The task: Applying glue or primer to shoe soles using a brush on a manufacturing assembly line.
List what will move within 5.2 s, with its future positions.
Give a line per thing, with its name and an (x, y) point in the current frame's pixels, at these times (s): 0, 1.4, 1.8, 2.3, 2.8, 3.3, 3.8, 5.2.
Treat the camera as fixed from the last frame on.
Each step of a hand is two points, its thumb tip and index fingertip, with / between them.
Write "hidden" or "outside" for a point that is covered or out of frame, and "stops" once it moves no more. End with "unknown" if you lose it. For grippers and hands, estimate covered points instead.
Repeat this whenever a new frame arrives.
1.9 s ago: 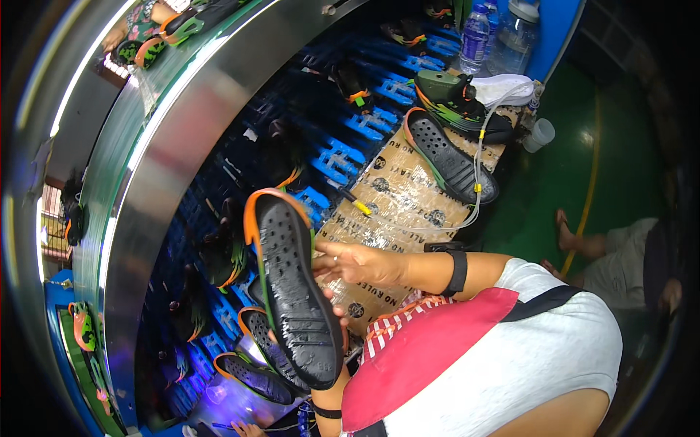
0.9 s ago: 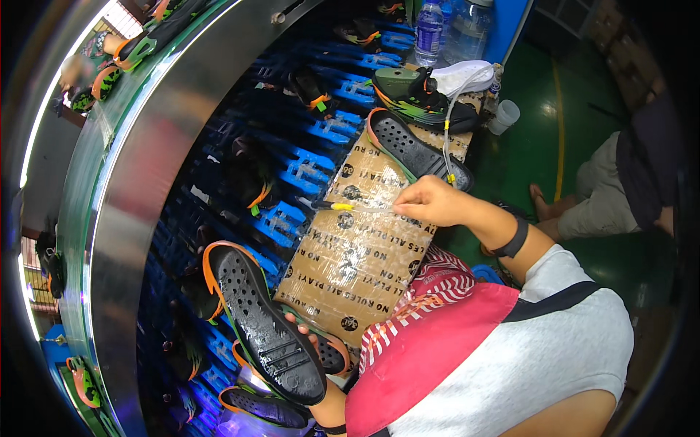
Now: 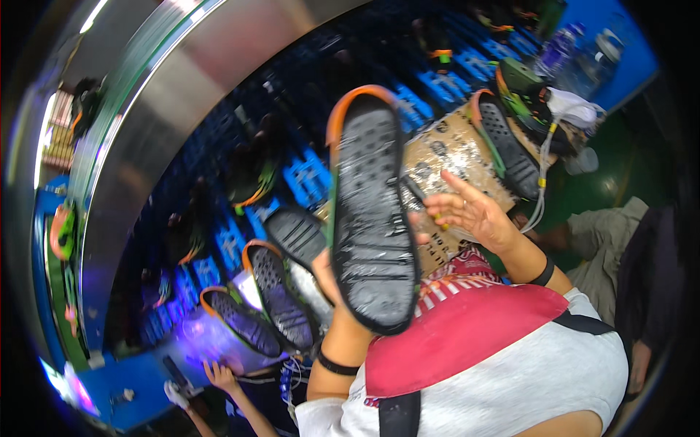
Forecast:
black sole with orange heel and green tread: (372, 213) (431, 201) (431, 207) (433, 194) (408, 204) (362, 246) (313, 289) (312, 306)
black sole with orange heel and green tread: (279, 295) (246, 307) (65, 119) (126, 42) stops
left hand: (329, 244)/(389, 206) (253, 307)/(218, 277) unknown
right hand: (482, 222)/(441, 178) (463, 161)/(420, 163) (454, 168)/(419, 169) (457, 154)/(416, 151) (440, 159)/(392, 164) (390, 206)/(351, 226) (358, 215)/(324, 215) (287, 306)/(296, 210)

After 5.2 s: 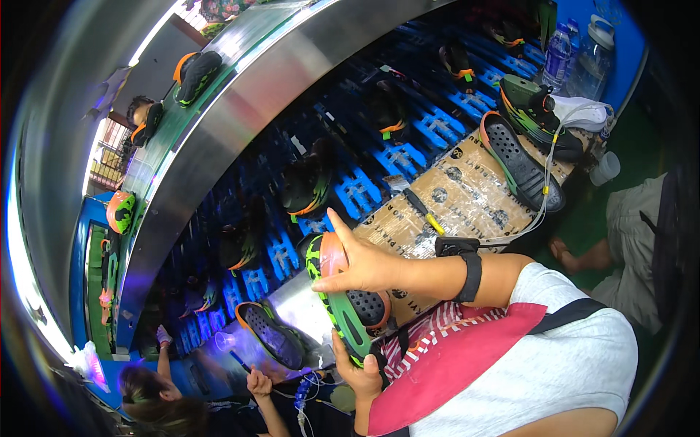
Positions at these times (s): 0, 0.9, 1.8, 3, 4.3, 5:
black sole with orange heel and green tread: (341, 297) (327, 316) (319, 323) (320, 324) (342, 272) (627, 93)
left hand: (369, 357)/(336, 329) (362, 370)/(328, 344) (352, 374)/(319, 349) (338, 379)/(322, 351) (287, 330)/(291, 296) (526, 70)/(555, 88)
right hand: (317, 287)/(335, 214) (320, 301)/(309, 260) (322, 340)/(294, 272) (302, 279)/(293, 212) (519, 214)/(471, 151) (632, 225)/(608, 173)

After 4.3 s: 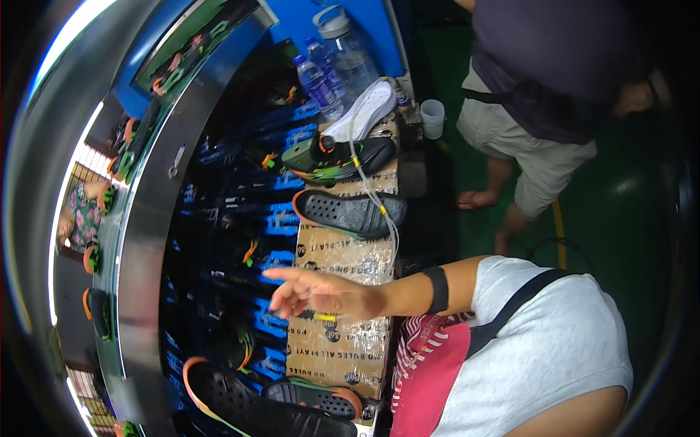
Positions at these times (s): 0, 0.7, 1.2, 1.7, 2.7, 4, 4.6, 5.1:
black sole with orange heel and green tread: (262, 409) (331, 94) (475, 10) stops
black and green shoe upper on a last: hidden hidden hidden (229, 334) (240, 333) (280, 329) (239, 352) hidden
left hand: outside/(277, 435) (280, 149)/(315, 133) (258, 190)/(274, 186) (218, 366)/(210, 366) (221, 336)/(221, 332) (292, 347)/(287, 328) (222, 358)/(217, 357) (227, 314)/(222, 328)
right hand: (316, 298)/(268, 274) (453, 166)/(399, 152) (416, 179)/(366, 177) (373, 267)/(326, 250) (333, 261)/(313, 240) (304, 345)/(293, 325) (359, 297)/(323, 261) (325, 256)/(309, 243)

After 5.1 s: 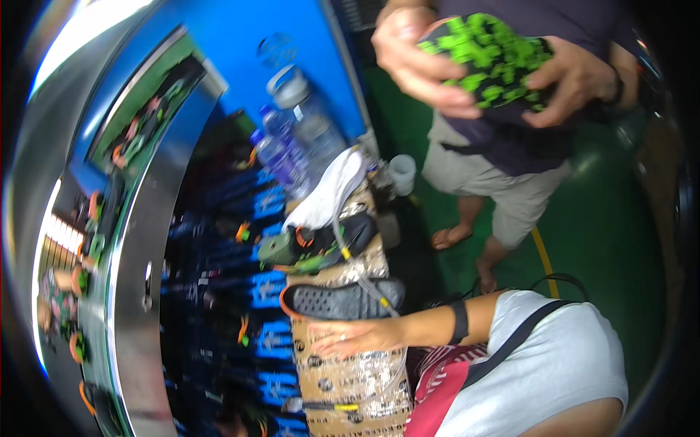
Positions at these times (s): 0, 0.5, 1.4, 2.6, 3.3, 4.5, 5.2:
black and yellow glue brush with tube: (319, 406) (319, 406) (319, 406) (319, 406) (320, 401) outside (332, 412)
left hand: (232, 392)/(229, 403) (325, 422)/(265, 377) outside/(320, 405) outside outside outside/(384, 434) unknown
right hand: (335, 346)/(312, 328) (315, 416)/(281, 371) (376, 370)/(306, 342) (320, 381)/(293, 362) (350, 399)/(353, 389) outside (352, 385)/(333, 382)

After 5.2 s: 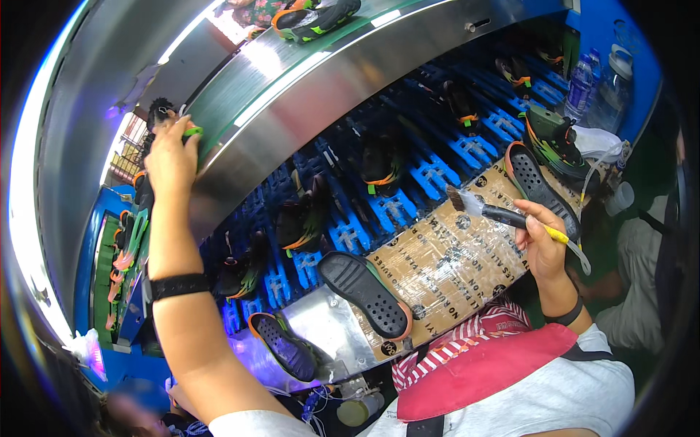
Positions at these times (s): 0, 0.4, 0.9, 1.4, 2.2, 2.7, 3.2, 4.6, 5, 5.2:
black sole with orange heel and green tread: (283, 346) (283, 346) (283, 346) (283, 346) (283, 346) (283, 346) (275, 352) (238, 73) stops
black sole with orange heel and green sides: (365, 295) (365, 295) (365, 295) (365, 295) (383, 319) (365, 316) stops
black and yellow glue brush with tube: (504, 216) (494, 210) (501, 202) (509, 235) (486, 245) (472, 247) (488, 228) (498, 234) (497, 239) (484, 244)
orange and green patterned sole: (184, 135) (144, 203) (144, 197) stops
left hand: (191, 142)/(184, 122) (144, 218)/(139, 197) (323, 311)/(307, 301) (363, 331)/(356, 327) (375, 343)/(400, 322) (310, 329)/(280, 324) (291, 338)/(266, 344) (307, 288)/(284, 267) (359, 326)/(353, 327) (352, 330)/(339, 323)
right hand: (532, 219)/(517, 207) (525, 221)/(506, 206) (524, 210)/(507, 198) (520, 238)/(493, 226) (509, 241)/(489, 224) (500, 232)/(486, 222) (504, 226)/(492, 217) (496, 241)/(483, 229) (506, 235)/(483, 233) (495, 231)/(462, 243)

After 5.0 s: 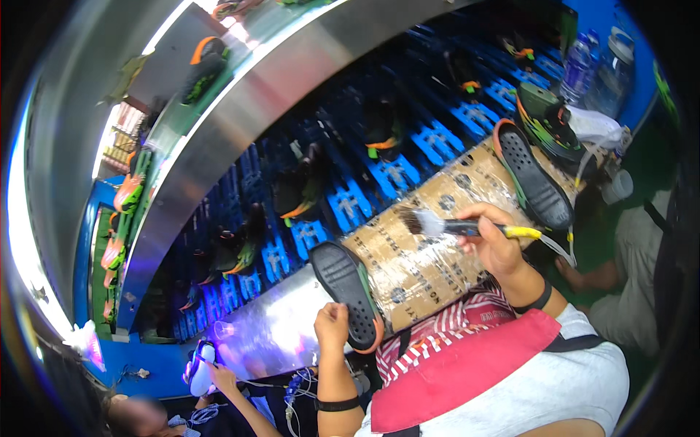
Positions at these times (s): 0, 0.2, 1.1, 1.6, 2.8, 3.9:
black sole with orange heel and green sides: (347, 296) (345, 298) (349, 314) (345, 303) (362, 273) (311, 276)
black and yellow glue brush with tube: (465, 227) (449, 233) (438, 248) (438, 253) (379, 322) (385, 324)
left hand: (344, 307)/(339, 308) (337, 311)/(325, 304) (338, 319)/(360, 312) (331, 314)/(367, 296) (355, 298)/(384, 278) (312, 290)/(333, 264)
right hand: (482, 220)/(459, 217) (470, 216)/(437, 227) (427, 257)/(419, 241) (432, 269)/(421, 248) (376, 320)/(364, 308) (380, 335)/(368, 324)

